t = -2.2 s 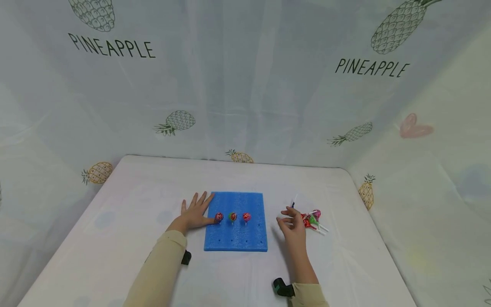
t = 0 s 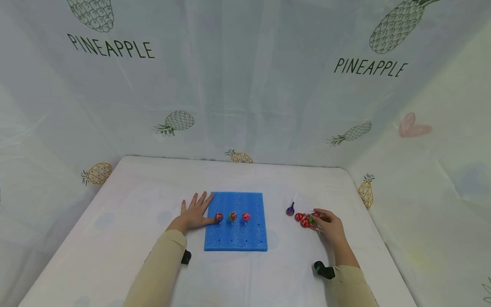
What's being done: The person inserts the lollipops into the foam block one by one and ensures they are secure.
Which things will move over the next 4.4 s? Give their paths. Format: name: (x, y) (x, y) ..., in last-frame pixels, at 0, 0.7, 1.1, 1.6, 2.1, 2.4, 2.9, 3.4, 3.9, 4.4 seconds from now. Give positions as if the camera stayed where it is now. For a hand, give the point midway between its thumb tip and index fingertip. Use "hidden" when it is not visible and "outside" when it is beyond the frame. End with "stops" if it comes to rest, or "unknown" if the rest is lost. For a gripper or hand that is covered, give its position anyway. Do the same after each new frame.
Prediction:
pink lollipop: (315, 215) (317, 215) (326, 212) (319, 206) (295, 210) (287, 210) (273, 211) (266, 213) stops
right hand: (317, 215) (321, 215) (331, 212) (324, 205) (299, 210) (288, 211) (273, 212) (264, 213) stops

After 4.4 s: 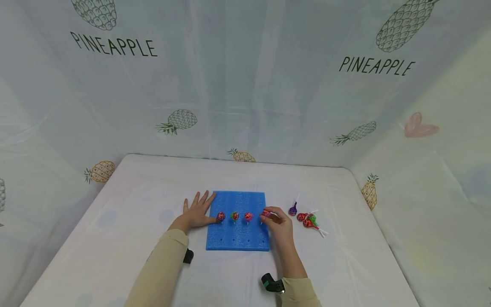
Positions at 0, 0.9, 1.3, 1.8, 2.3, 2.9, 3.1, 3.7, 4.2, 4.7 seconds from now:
right hand: (264, 214) (263, 215) (262, 215) (261, 217) (261, 217) (261, 219) (269, 220) (300, 223) (313, 222) (311, 224)

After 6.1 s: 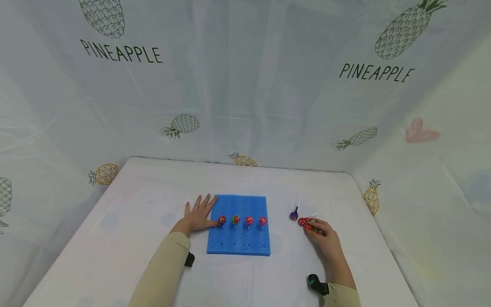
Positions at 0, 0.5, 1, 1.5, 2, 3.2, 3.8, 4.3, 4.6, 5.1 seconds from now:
green and red lollipop: (311, 223) (311, 225) (313, 225) (315, 225) (323, 225) (304, 222) (267, 231) (244, 231) (236, 233) (229, 235)
right hand: (310, 228) (315, 228) (317, 229) (319, 225) (327, 225) (305, 223) (267, 229) (245, 232) (236, 236) (228, 238)

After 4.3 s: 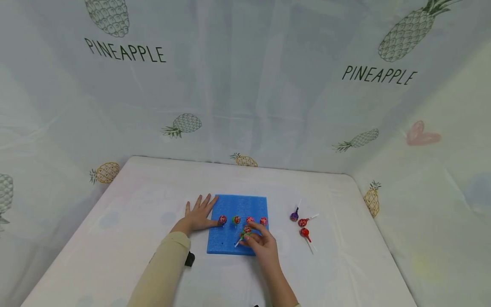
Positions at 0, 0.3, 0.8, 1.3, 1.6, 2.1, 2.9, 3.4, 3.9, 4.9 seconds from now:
green and red lollipop: (245, 231) (237, 233) (230, 235) (228, 235) (227, 235) (224, 233) stops
right hand: (246, 233) (237, 236) (229, 238) (227, 239) (225, 239) (223, 236) (221, 239) (221, 239) (222, 238) (240, 237)

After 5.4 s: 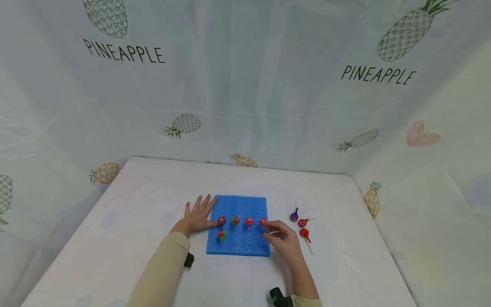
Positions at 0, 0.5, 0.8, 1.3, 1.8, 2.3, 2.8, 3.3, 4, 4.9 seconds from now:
purple lollipop: (294, 217) (294, 217) (294, 217) (294, 217) (294, 217) (293, 218) (290, 219) (281, 225) (269, 226) (248, 235)
red lollipop: (304, 233) hidden hidden hidden (321, 229) (317, 229) stops
right hand: (265, 232) (287, 224) (293, 221) (294, 220) (295, 221) (294, 221) (290, 221) (280, 228) (269, 229) (248, 238)

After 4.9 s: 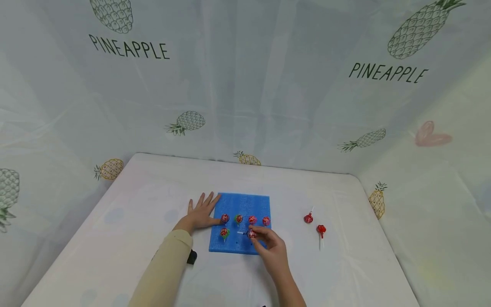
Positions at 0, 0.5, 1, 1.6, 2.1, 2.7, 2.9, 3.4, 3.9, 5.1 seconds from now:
purple lollipop: (252, 235) (248, 237) (248, 238) (246, 238) (242, 236) (239, 232) stops
right hand: (252, 237) (247, 240) (247, 241) (245, 242) (242, 238) (238, 236) (238, 236) (236, 236) (236, 236) (296, 230)

